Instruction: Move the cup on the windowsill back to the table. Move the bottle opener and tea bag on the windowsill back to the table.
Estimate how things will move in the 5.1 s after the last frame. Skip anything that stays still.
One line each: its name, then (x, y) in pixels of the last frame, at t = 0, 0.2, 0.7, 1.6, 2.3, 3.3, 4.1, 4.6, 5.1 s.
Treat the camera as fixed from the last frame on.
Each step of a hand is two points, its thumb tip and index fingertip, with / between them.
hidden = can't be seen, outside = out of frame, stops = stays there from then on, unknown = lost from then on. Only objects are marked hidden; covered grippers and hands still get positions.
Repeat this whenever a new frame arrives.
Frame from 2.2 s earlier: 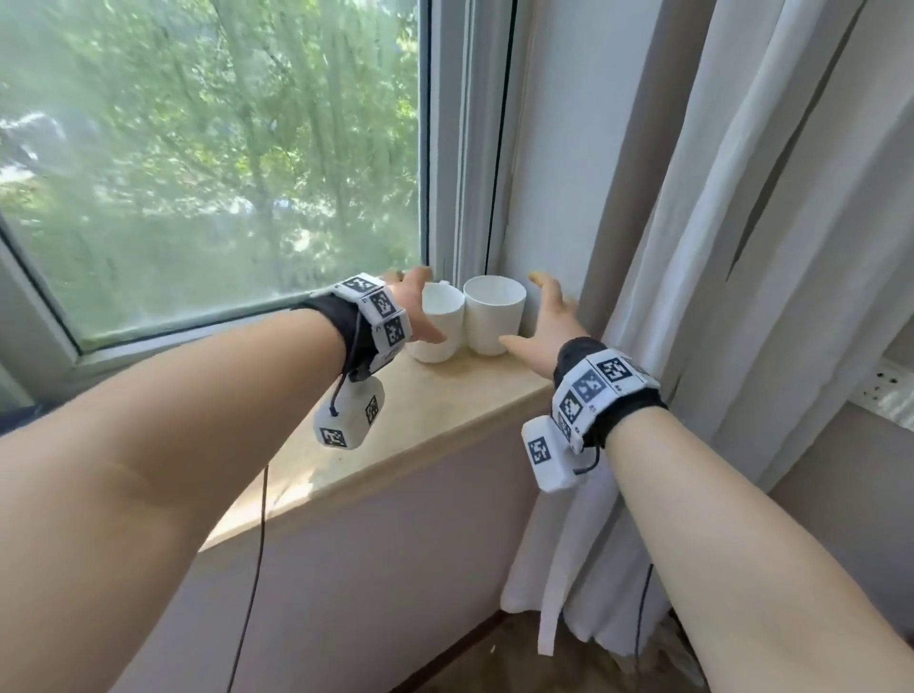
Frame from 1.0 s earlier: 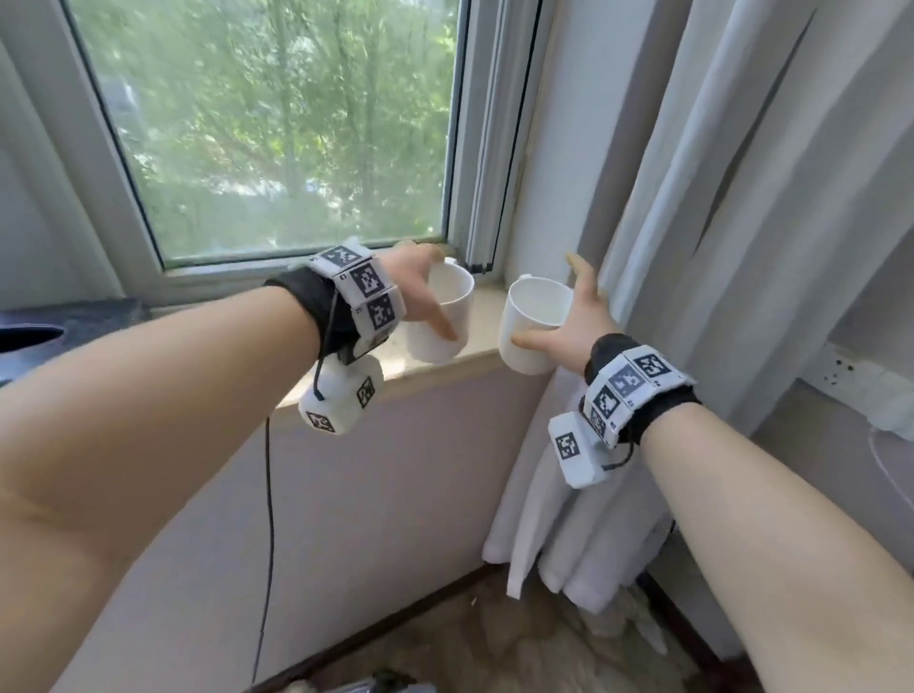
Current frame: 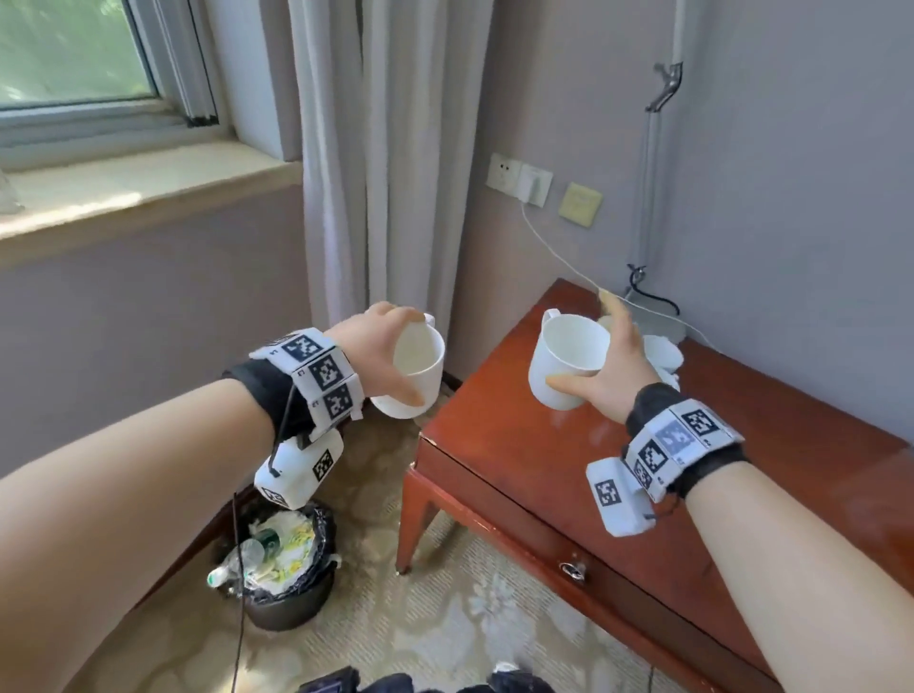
white mug: (411, 369) (526, 384) (721, 432) (708, 416) (709, 413) (696, 413) stops
white mug: (567, 360) (689, 379) (776, 415) (742, 386) (703, 375) hidden hidden hidden hidden
left hand: (418, 395)/(422, 311) (531, 407)/(539, 332) (712, 451)/(738, 402) (716, 432)/(708, 381) (717, 427)/(705, 379) (692, 395)/(680, 347) outside outside outside
right hand: (548, 378)/(596, 291) (668, 394)/(720, 321) (759, 430)/(791, 377) (742, 403)/(753, 353) (725, 377)/(709, 354) (709, 356)/(698, 323) (123, 511)/(81, 428) (68, 369)/(37, 313) (34, 204)/(25, 152)

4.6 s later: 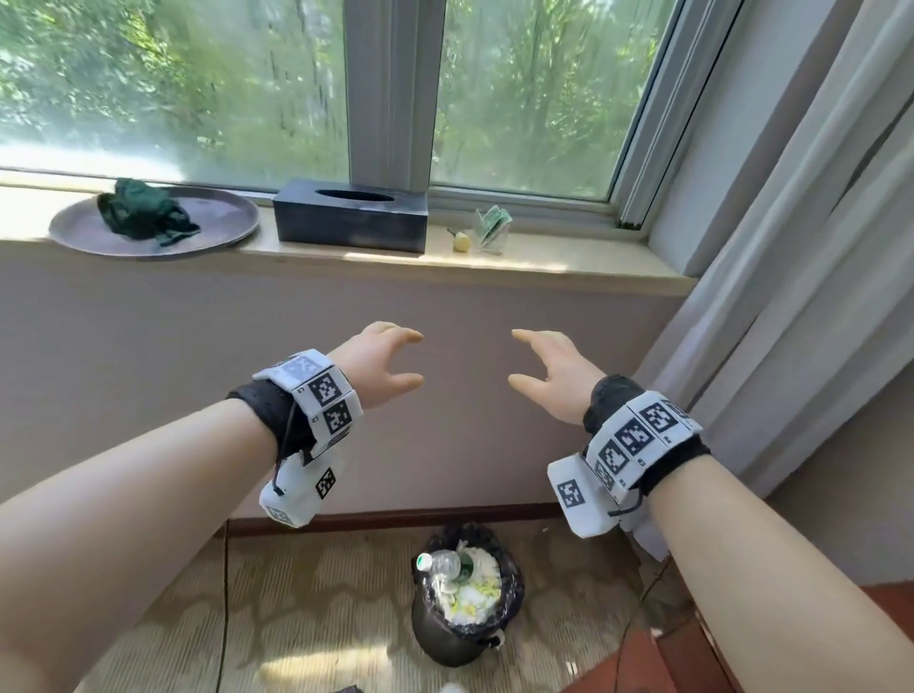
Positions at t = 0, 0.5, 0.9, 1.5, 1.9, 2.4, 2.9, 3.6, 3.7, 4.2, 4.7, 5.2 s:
bottle opener with pale yellow handle: (460, 240) (460, 240) (460, 240) (455, 236) (465, 247) (524, 252) (538, 305) (825, 642) outside outside outside outside
clear holder with green tea bags: (491, 229) (491, 229) (493, 223) (488, 222) (502, 223) (586, 250) (620, 318) outside outside hidden outside outside
left hand: (419, 378)/(418, 336) (474, 253)/(472, 229) (461, 254)/(465, 239) (462, 254)/(462, 246) (475, 253)/(471, 242) (539, 271)/(536, 255) (553, 327)/(550, 312) outside/(818, 659) outside outside outside outside
right hand: (509, 377)/(510, 332) (525, 260)/(536, 228) (487, 238)/(508, 207) (480, 237)/(493, 210) (496, 233)/(515, 212) (579, 268)/(600, 236) (611, 336)/(643, 300) outside outside unknown

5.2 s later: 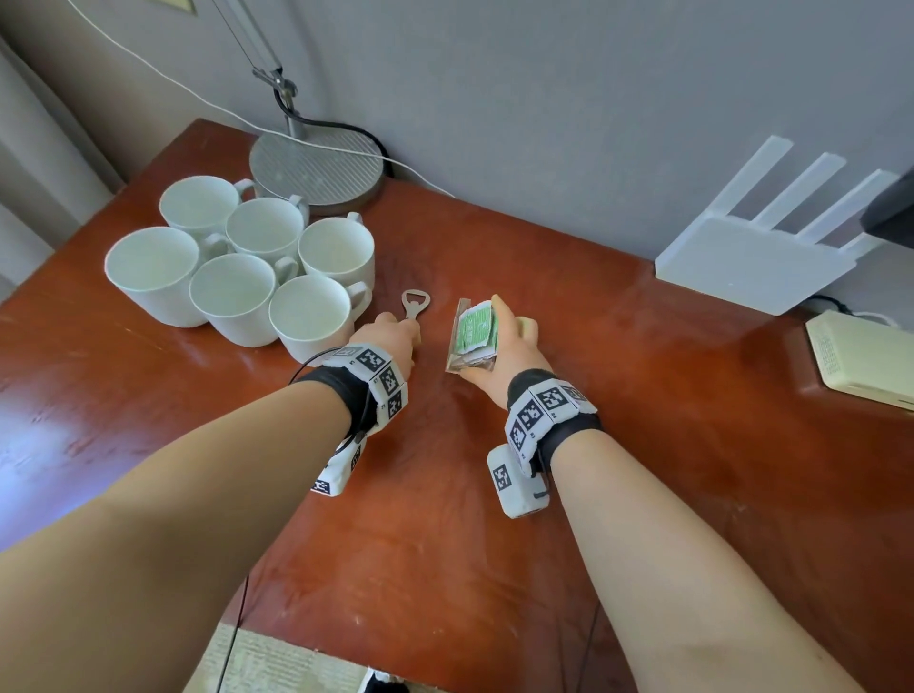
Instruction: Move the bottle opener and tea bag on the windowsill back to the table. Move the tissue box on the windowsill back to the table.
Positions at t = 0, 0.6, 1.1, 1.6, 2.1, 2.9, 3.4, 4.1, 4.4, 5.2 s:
left hand: (403, 359)/(409, 340) (403, 370)/(412, 331) (11, 471)/(11, 359) unknown
right hand: (458, 370)/(496, 297) (456, 363)/(491, 296) (67, 394)/(98, 263) unknown

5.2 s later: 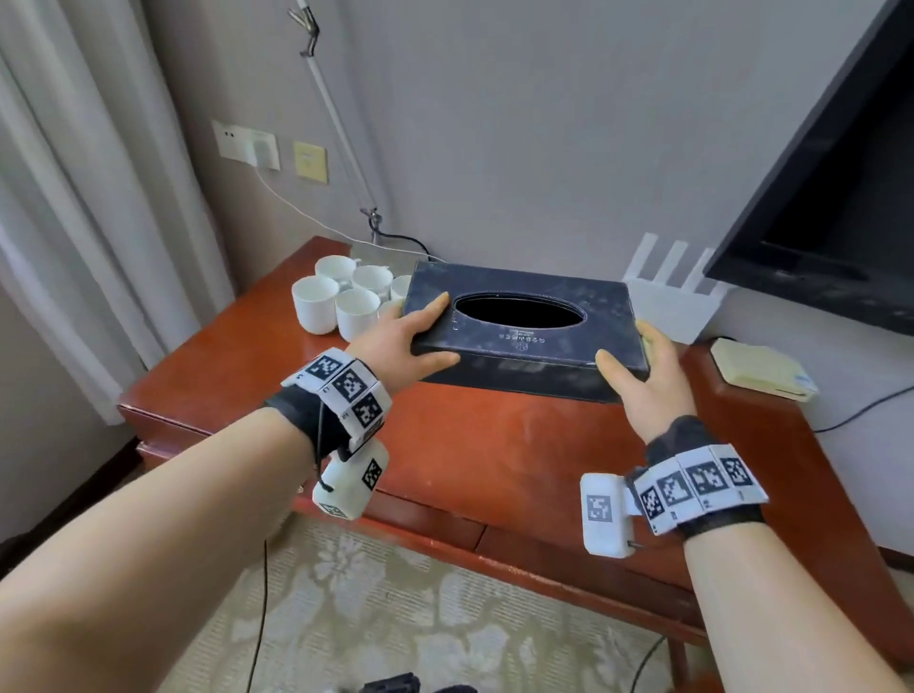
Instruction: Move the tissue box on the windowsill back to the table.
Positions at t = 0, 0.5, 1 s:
dark blue tissue box: (520, 330) (610, 323) (607, 360)
left hand: (453, 352)/(442, 289) (559, 333)/(553, 293) (570, 364)/(561, 336)
right hand: (596, 352)/(631, 318) (674, 343)/(696, 319) (655, 379)/(662, 357)

